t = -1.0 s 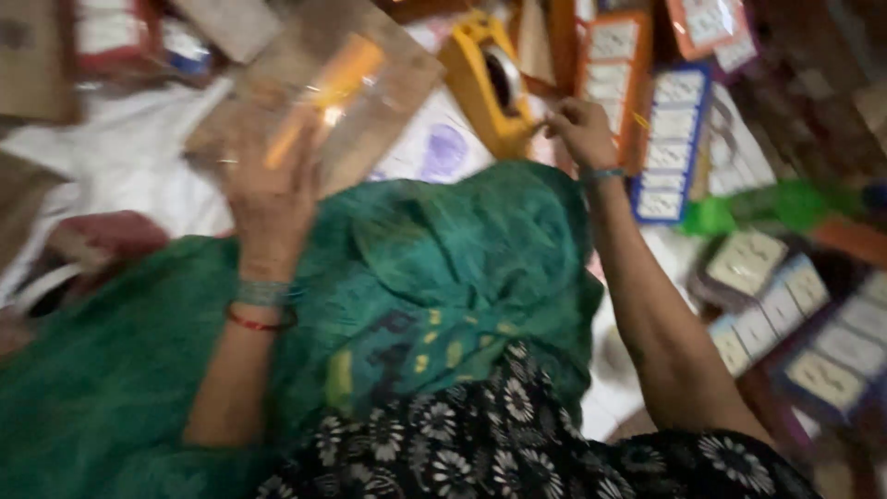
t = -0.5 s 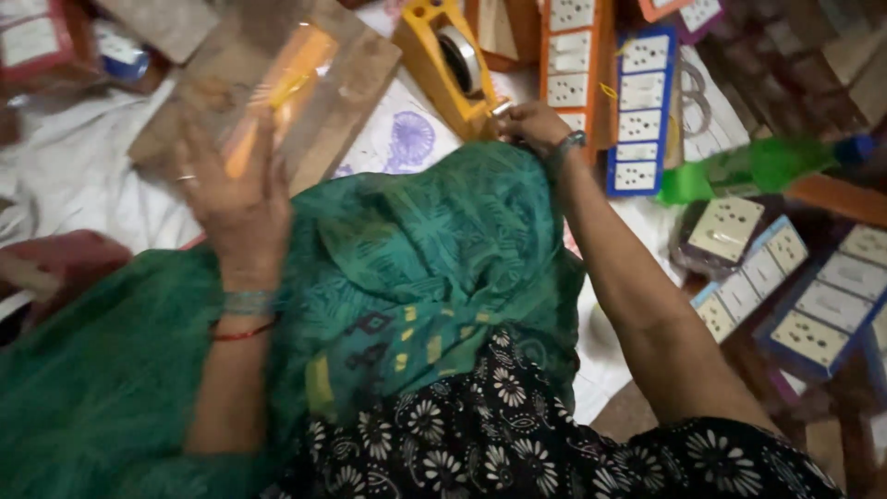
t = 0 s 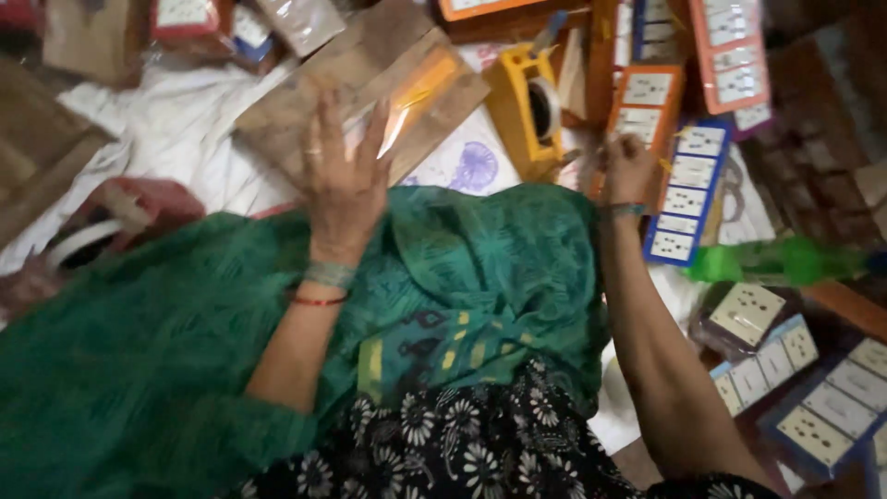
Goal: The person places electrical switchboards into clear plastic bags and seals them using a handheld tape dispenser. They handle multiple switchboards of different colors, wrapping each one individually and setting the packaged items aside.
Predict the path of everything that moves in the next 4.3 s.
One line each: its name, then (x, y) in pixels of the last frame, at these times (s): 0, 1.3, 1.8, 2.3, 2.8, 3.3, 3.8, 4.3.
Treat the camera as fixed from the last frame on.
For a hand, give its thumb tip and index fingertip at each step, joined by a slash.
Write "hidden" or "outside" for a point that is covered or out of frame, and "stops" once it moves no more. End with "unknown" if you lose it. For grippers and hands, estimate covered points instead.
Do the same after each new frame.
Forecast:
orange switchboard in clear plastic bag: (405, 103) (397, 118) (353, 109) (335, 131) (321, 139) stops
left hand: (387, 152)/(379, 102) (374, 179)/(315, 128) (365, 133)/(335, 80) (264, 121)/(235, 133) (243, 127)/(230, 158) (251, 122)/(245, 158) (257, 103)/(244, 119) (216, 116)/(228, 109)
right hand: (601, 126)/(596, 135) (400, 187)/(408, 177) (409, 185)/(411, 184) (411, 181)/(413, 181) (399, 177)/(399, 180) (401, 177)/(401, 180) (331, 148)/(331, 107) (254, 124)/(247, 111)

